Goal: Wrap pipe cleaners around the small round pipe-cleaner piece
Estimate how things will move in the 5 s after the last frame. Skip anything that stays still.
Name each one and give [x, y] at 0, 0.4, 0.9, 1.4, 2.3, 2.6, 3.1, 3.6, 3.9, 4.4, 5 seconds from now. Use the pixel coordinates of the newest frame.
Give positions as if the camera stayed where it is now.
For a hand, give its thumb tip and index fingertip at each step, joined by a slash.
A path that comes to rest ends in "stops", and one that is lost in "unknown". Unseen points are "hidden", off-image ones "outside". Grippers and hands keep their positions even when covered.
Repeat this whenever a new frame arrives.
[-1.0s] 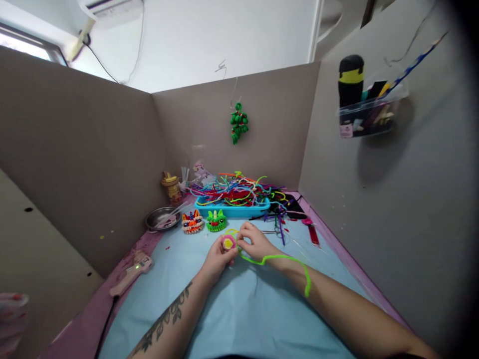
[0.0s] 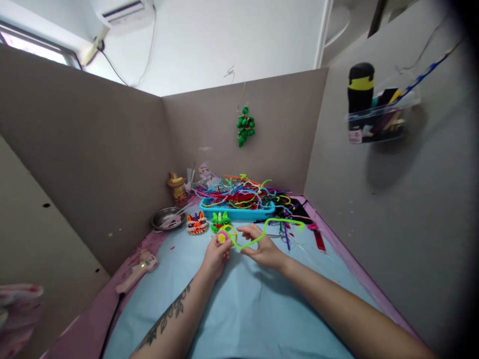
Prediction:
round pink and yellow pipe-cleaner piece with lime green stem: [224, 237] [231, 242] [234, 244] [236, 236] [237, 245] [238, 239] [235, 234] stops
left hand: [233, 240]/[229, 239] [237, 243]/[236, 243] [240, 248]/[237, 236] [236, 242]/[228, 232] [242, 250]/[239, 239] [234, 243]/[226, 231] [237, 243]/[226, 229] [235, 242]/[228, 232] [238, 247]/[233, 235] [234, 245]/[233, 238] [237, 249]/[236, 238]
right hand: [242, 249]/[237, 231] [240, 242]/[239, 240] [240, 248]/[244, 250] [244, 236]/[243, 239] [243, 241]/[243, 237] [245, 237]/[248, 238] [243, 236]/[245, 238] [241, 240]/[244, 245] [242, 238]/[245, 244] [239, 242]/[239, 247] [242, 239]/[242, 241]

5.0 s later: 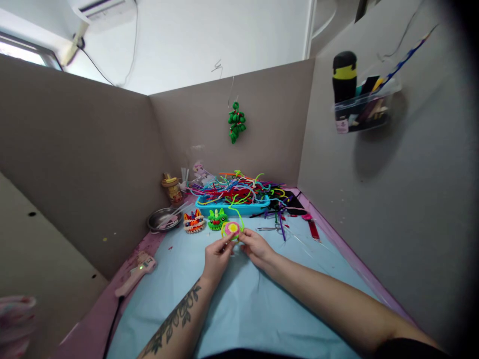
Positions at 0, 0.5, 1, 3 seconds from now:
left hand: [234, 244]/[233, 234] [230, 240]/[229, 235] [230, 239]/[229, 239] [235, 241]/[234, 245]

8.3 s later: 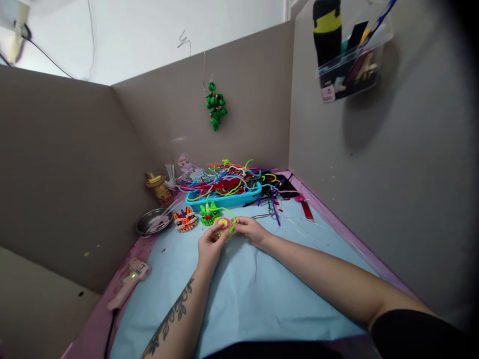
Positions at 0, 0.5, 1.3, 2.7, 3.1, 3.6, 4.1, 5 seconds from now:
round pink and yellow pipe-cleaner piece with lime green stem: [223, 225] [225, 226] [222, 229] [213, 227] [211, 227] [215, 228] [221, 228] [211, 224]
left hand: [228, 234]/[224, 225] [231, 236]/[226, 225] [228, 236]/[225, 230] [219, 230]/[214, 224] [216, 229]/[211, 223] [219, 231]/[216, 225] [222, 233]/[219, 229] [213, 229]/[208, 224]
right hand: [233, 227]/[233, 230] [232, 226]/[235, 232] [233, 222]/[235, 225] [240, 209]/[245, 210] [235, 216]/[240, 217] [234, 221]/[238, 220] [240, 225]/[240, 224] [221, 258]/[218, 255]

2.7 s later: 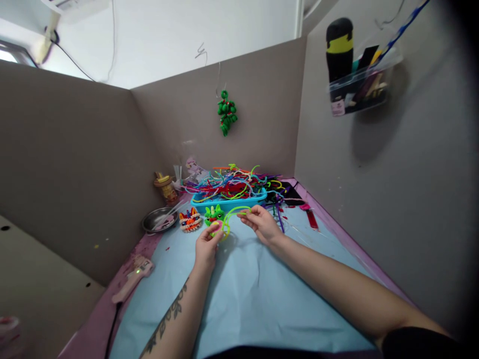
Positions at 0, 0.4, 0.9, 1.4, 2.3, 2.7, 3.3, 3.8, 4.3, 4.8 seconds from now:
right hand: [246, 213]/[251, 214] [241, 219]/[246, 220] [240, 224]/[243, 224] [245, 228]/[245, 227] [225, 260]/[221, 257] [224, 274]/[224, 278] [235, 228]/[237, 229] [231, 243]/[227, 237] [223, 265]/[218, 264] [224, 280]/[214, 280]

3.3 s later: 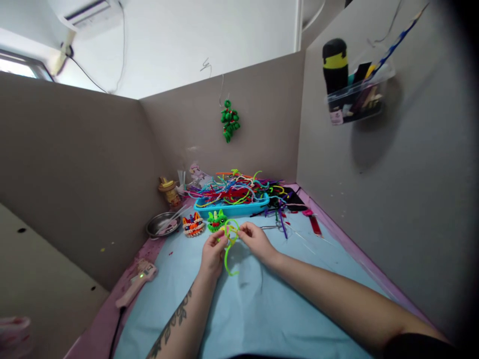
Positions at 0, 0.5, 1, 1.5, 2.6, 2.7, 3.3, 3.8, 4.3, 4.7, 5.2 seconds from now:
right hand: [238, 232]/[240, 233] [235, 247]/[231, 242] [227, 270]/[222, 269] [228, 284]/[219, 284] [239, 235]/[238, 238] [238, 235]/[239, 238] [236, 236]/[233, 238] [236, 235]/[237, 240] [233, 246]/[229, 249] [246, 222]/[245, 220] [237, 230]/[239, 238]

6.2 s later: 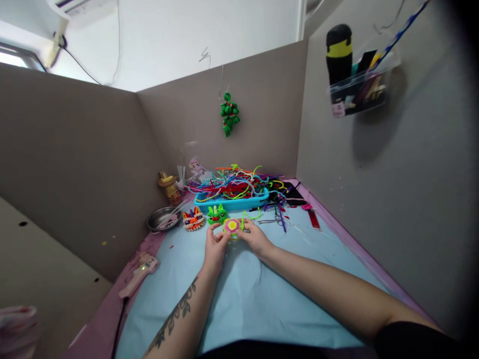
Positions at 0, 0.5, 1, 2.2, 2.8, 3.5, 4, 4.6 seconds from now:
round pink and yellow pipe-cleaner piece with lime green stem: [233, 226] [231, 226] [231, 229] [229, 226] [232, 228] [235, 224] [230, 226] [219, 223]
left hand: [230, 232]/[221, 226] [230, 232]/[219, 222] [227, 230]/[218, 222] [231, 231]/[218, 220] [231, 232]/[222, 223] [239, 238]/[232, 224] [234, 236]/[231, 228] [217, 229]/[214, 223]
right hand: [234, 231]/[233, 231] [236, 231]/[234, 232] [235, 233]/[232, 231] [239, 226]/[239, 231] [239, 226]/[241, 224] [240, 223]/[241, 228] [237, 228]/[239, 232] [248, 221]/[245, 213]

